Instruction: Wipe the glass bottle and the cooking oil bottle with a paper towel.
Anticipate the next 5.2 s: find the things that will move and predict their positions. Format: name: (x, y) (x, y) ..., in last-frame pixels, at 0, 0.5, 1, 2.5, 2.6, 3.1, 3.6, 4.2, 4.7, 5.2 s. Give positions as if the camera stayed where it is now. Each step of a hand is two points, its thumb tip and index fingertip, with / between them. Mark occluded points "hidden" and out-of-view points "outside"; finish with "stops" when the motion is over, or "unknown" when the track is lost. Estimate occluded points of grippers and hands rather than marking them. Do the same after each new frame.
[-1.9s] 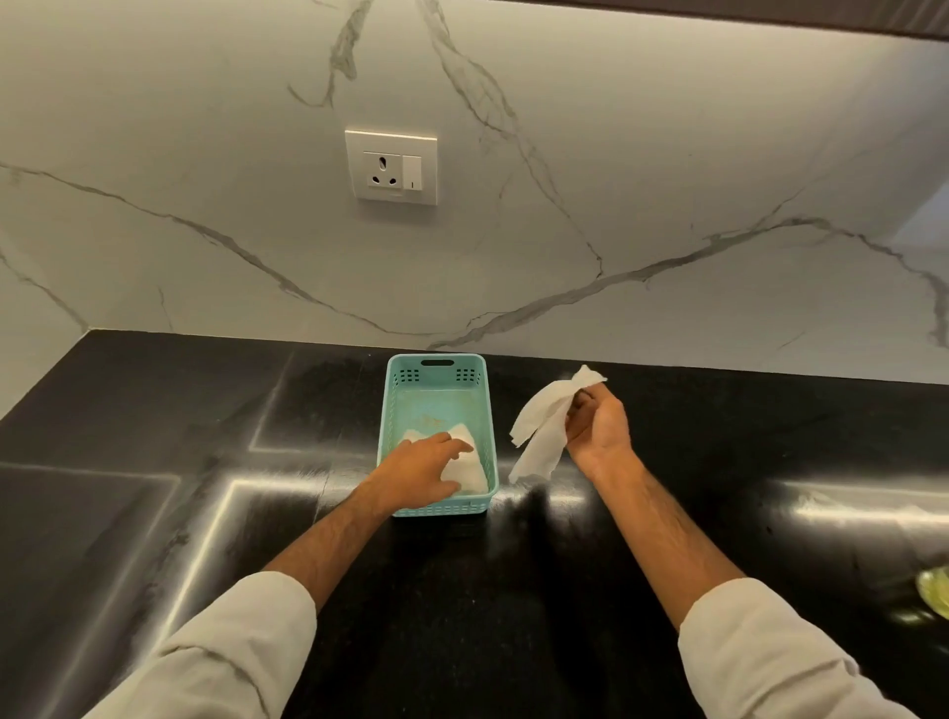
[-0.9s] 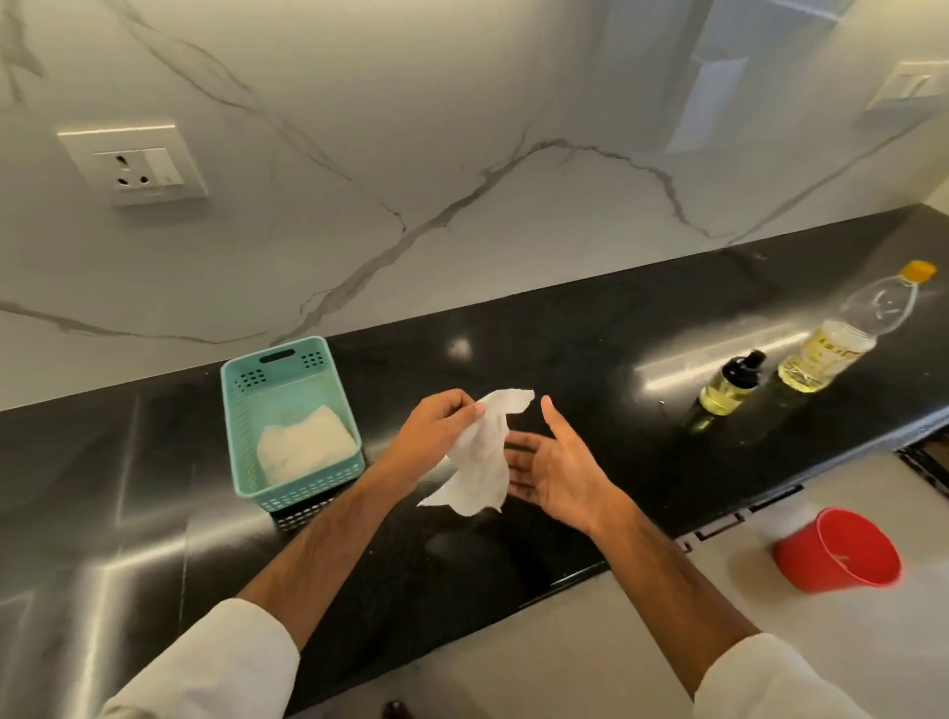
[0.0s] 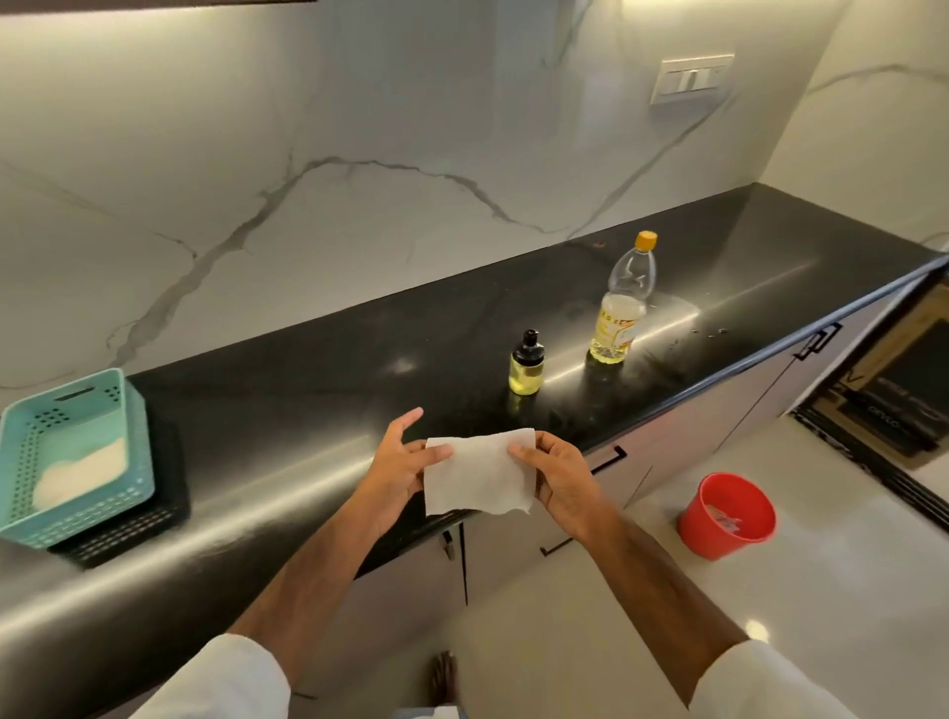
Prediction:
white paper towel: (479, 473) (525, 385) (544, 373) (535, 358) (536, 358) (537, 356) (540, 357) (546, 312) (569, 259) (577, 233)
glass oil bottle with black cap: (526, 365) (526, 365) (526, 365) (518, 360) (518, 361) (518, 362) (516, 367) (525, 307) (539, 260) (545, 231)
left hand: (451, 450)/(425, 414) (495, 368)/(497, 348) (515, 358)/(513, 356) (527, 357)/(530, 334) (526, 357)/(530, 335) (527, 360)/(529, 335) (539, 372)/(528, 345) (555, 294)/(542, 278) (575, 241)/(562, 227) (587, 209)/(567, 201)
right hand: (513, 452)/(509, 441) (550, 383)/(554, 354) (568, 359)/(567, 354) (518, 373)/(531, 339) (521, 375)/(532, 341) (517, 373)/(530, 337) (518, 373)/(527, 338) (524, 318)/(533, 284) (530, 272)/(559, 224) (540, 245)/(567, 202)

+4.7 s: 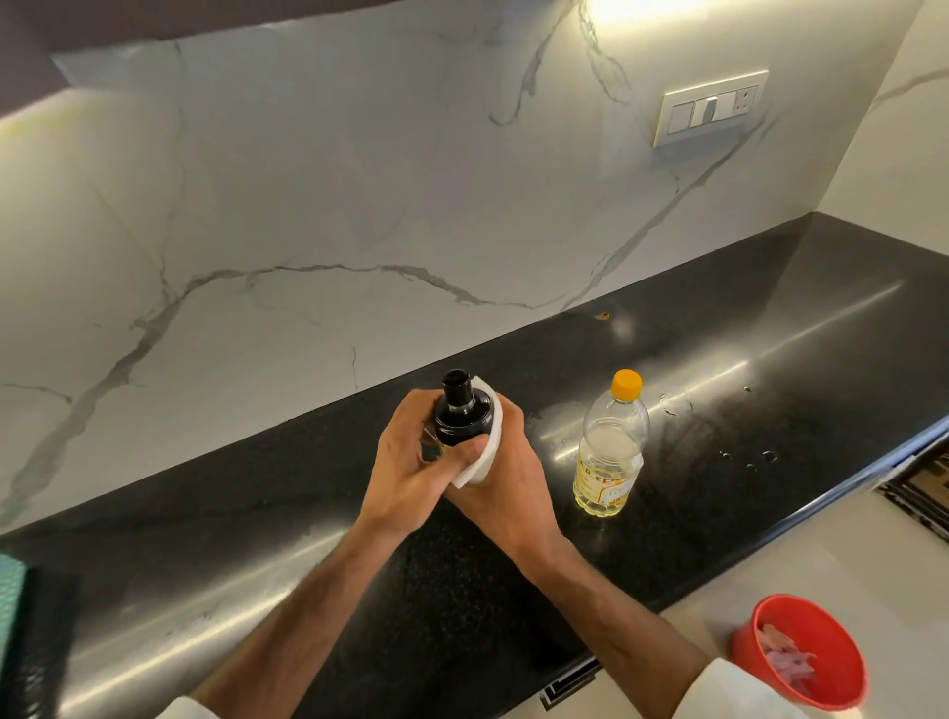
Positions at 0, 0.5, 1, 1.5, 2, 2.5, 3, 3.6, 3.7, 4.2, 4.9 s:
white paper towel: (486, 445) (495, 408) (486, 407) (488, 382) (487, 412) (491, 362) (464, 369) (485, 386) (477, 390) (490, 350) (461, 397)
glass oil bottle with black cap: (460, 422) (466, 385) (464, 376) (461, 366) (450, 362) (435, 348) (440, 340) (449, 347) (444, 348) (430, 341) (424, 336)
left hand: (481, 436)/(471, 400) (487, 401)/(474, 365) (477, 385)/(476, 351) (487, 377)/(470, 341) (462, 355)/(447, 328) (456, 333)/(437, 312) (475, 330)/(446, 306) (469, 330)/(467, 311) (471, 333)/(461, 317) (461, 323)/(441, 295) (453, 315)/(432, 294)
right hand: (424, 471)/(473, 388) (432, 437)/(482, 356) (440, 438)/(463, 352) (436, 416)/(484, 303) (455, 419)/(474, 354) (444, 381)/(436, 349) (420, 396)/(490, 293) (439, 415)/(465, 301) (430, 414)/(459, 308) (447, 351)/(470, 283) (426, 417)/(464, 330)

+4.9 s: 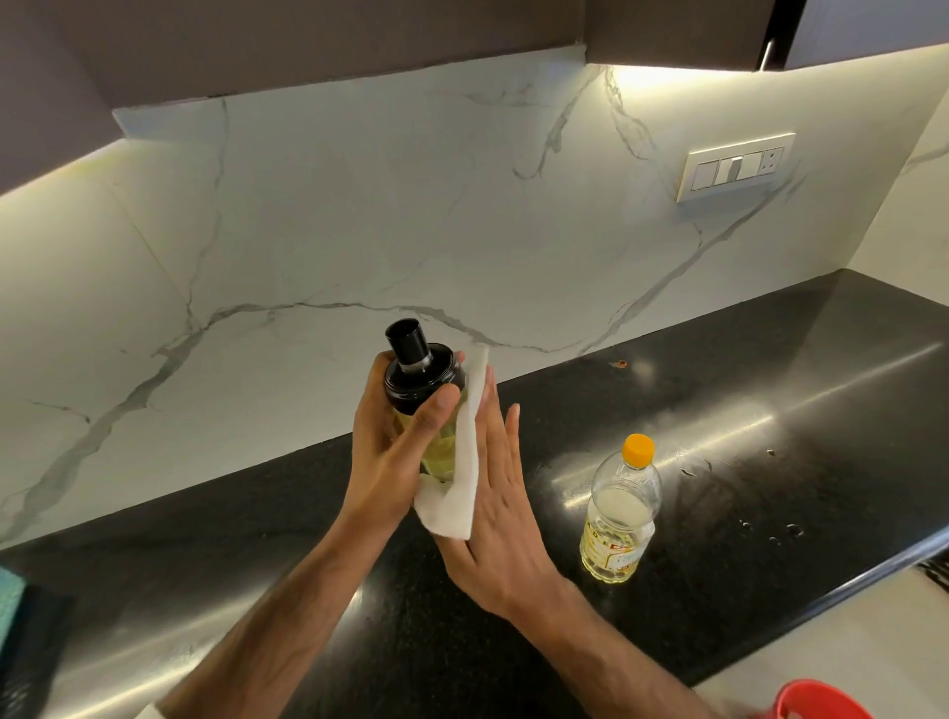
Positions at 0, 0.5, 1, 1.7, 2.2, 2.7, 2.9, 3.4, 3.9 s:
white paper towel: (463, 460) (457, 463) (517, 437) (445, 425) (448, 467) (418, 463) (449, 439) (453, 439) (406, 430)
glass oil bottle with black cap: (426, 403) (409, 392) (439, 403) (411, 386) (407, 384) (388, 377) (403, 382) (411, 378) (393, 368)
left hand: (456, 384)/(440, 354) (433, 370)/(418, 344) (446, 371)/(462, 358) (442, 362)/(440, 345) (425, 356)/(424, 339) (407, 351)/(412, 336) (431, 361)/(425, 342) (421, 357)/(433, 337) (421, 350)/(426, 339)
right hand: (424, 479)/(471, 390) (432, 493)/(461, 400) (447, 485)/(442, 455) (396, 469)/(451, 338) (401, 526)/(460, 400) (406, 516)/(442, 412) (416, 471)/(465, 373) (418, 476)/(457, 377) (375, 483)/(428, 355)

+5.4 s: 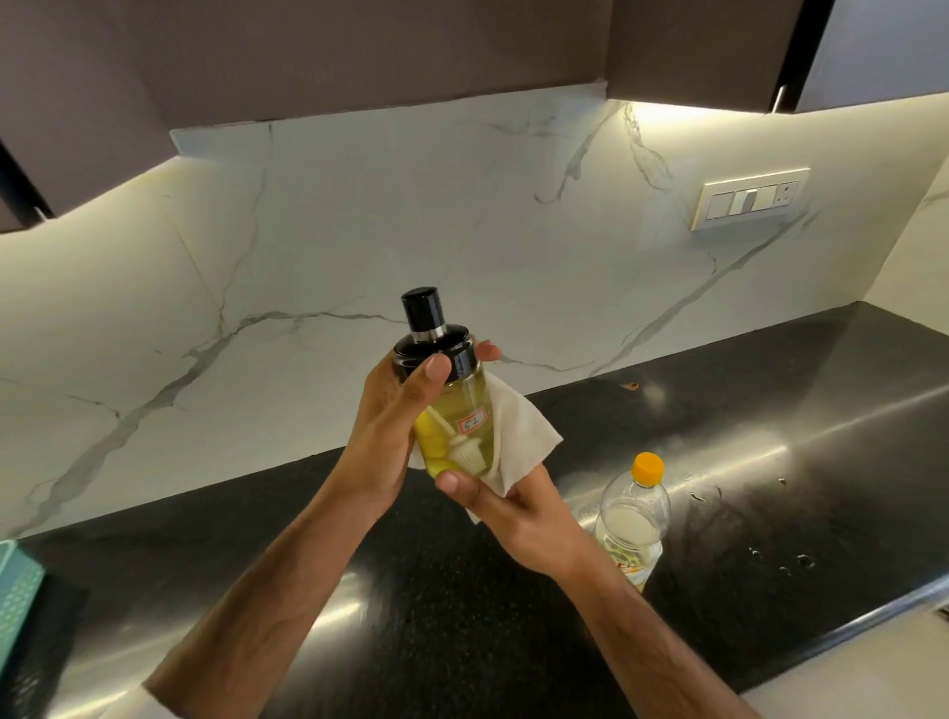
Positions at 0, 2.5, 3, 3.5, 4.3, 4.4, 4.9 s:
white paper towel: (513, 433) (446, 395) (477, 452) (491, 460) (503, 440) (506, 443) (471, 478)
glass oil bottle with black cap: (443, 390) (408, 372) (432, 394) (441, 406) (458, 417) (462, 419) (444, 419)
left hand: (451, 351)/(465, 345) (431, 350)/(428, 334) (459, 372)/(440, 342) (465, 386)/(453, 361) (482, 404)/(470, 376) (489, 406)/(475, 377) (466, 382)/(461, 381)
right hand: (443, 467)/(436, 412) (387, 490)/(425, 387) (506, 398)/(430, 401) (530, 413)/(434, 423) (510, 426)/(456, 417) (500, 425)/(453, 414) (504, 438)/(462, 416)

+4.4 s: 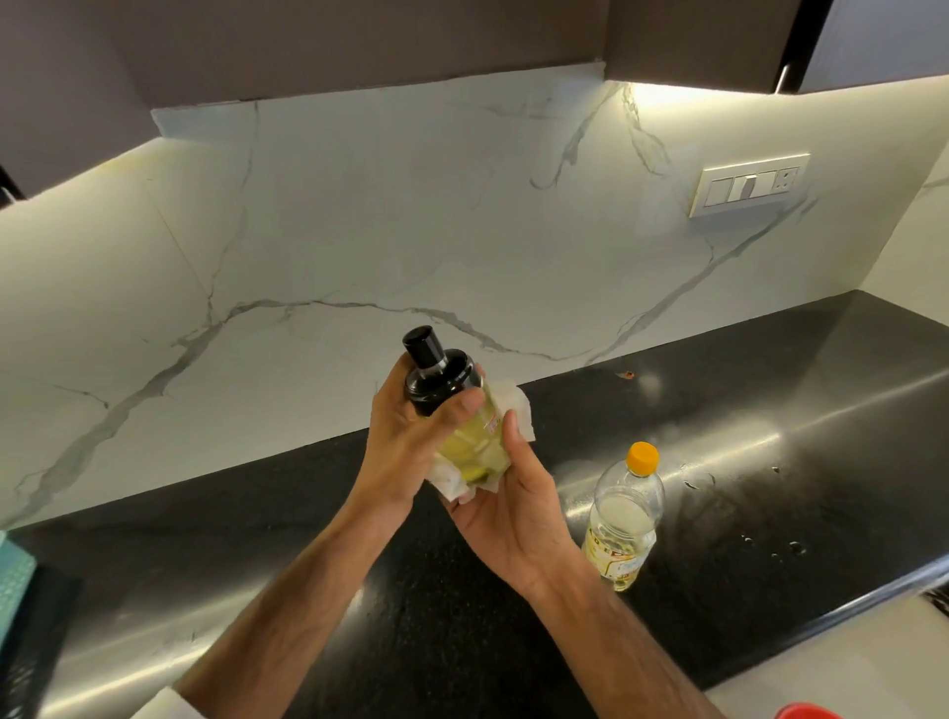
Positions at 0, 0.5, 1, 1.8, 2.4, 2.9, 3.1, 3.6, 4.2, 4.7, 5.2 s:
white paper towel: (500, 433) (464, 469) (478, 444) (481, 419) (519, 443) (485, 482) (513, 461) (492, 465) (531, 380) (436, 401) (463, 411)
glass oil bottle with black cap: (455, 409) (437, 409) (418, 403) (438, 399) (450, 434) (428, 411) (421, 417) (442, 401) (450, 408) (441, 411) (458, 405)
left hand: (482, 396)/(468, 366) (458, 372)/(454, 371) (445, 365)/(441, 365) (496, 377)/(467, 354) (479, 386)/(493, 386) (448, 369)/(453, 365) (446, 377)/(445, 375) (491, 447)/(487, 387) (499, 442)/(473, 401) (483, 431)/(457, 394) (497, 416)/(463, 392)
right hand: (494, 415)/(446, 404) (497, 429)/(455, 406) (483, 438)/(484, 423) (412, 435)/(451, 384) (460, 454)/(392, 482) (452, 467)/(445, 471) (460, 494)/(447, 437) (438, 479)/(432, 432) (502, 358)/(517, 329) (442, 427)/(461, 351) (406, 416)/(461, 362)

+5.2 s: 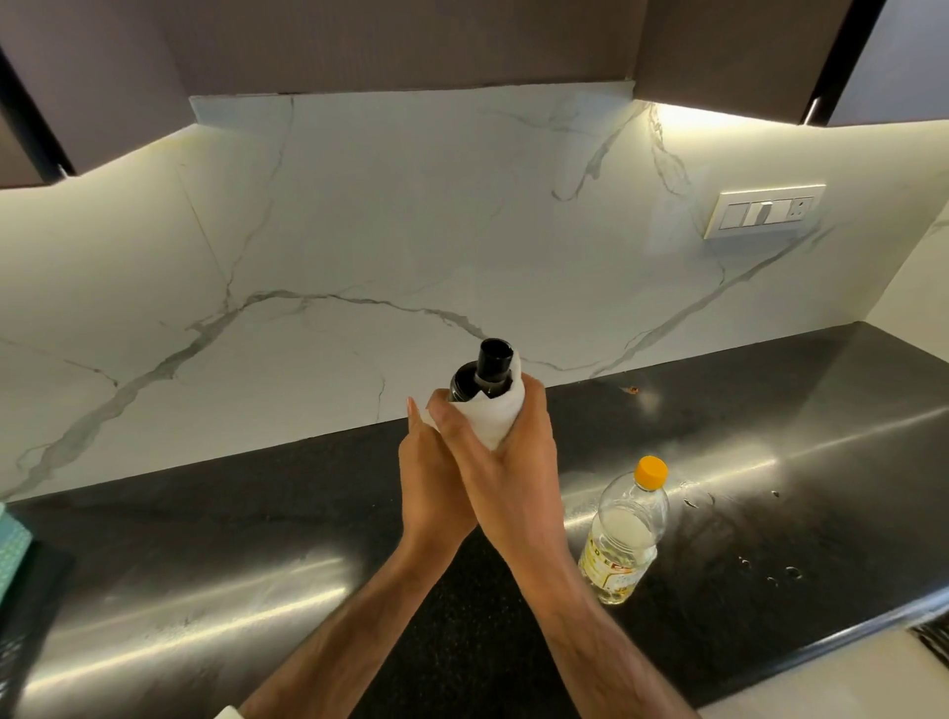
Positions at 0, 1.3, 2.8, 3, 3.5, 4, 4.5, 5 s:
white paper towel: (486, 412) (472, 408) (494, 384) (461, 415) (418, 369) (492, 369) (414, 367) (464, 360)
glass oil bottle with black cap: (480, 406) (467, 408) (461, 411) (450, 397) (452, 421) (436, 420) (427, 443) (428, 395)
left hand: (520, 419)/(485, 394) (513, 449)/(488, 391) (514, 439)/(493, 406) (503, 407)/(479, 401) (497, 434)/(479, 425) (472, 454)/(470, 429) (463, 489)/(489, 468) (469, 424)/(455, 384)
right hand: (432, 413)/(486, 364) (417, 424)/(442, 366) (495, 414)/(478, 353) (472, 465)/(476, 371) (469, 403)/(451, 378) (515, 357)/(499, 349) (444, 381)/(412, 381) (484, 413)/(457, 374)

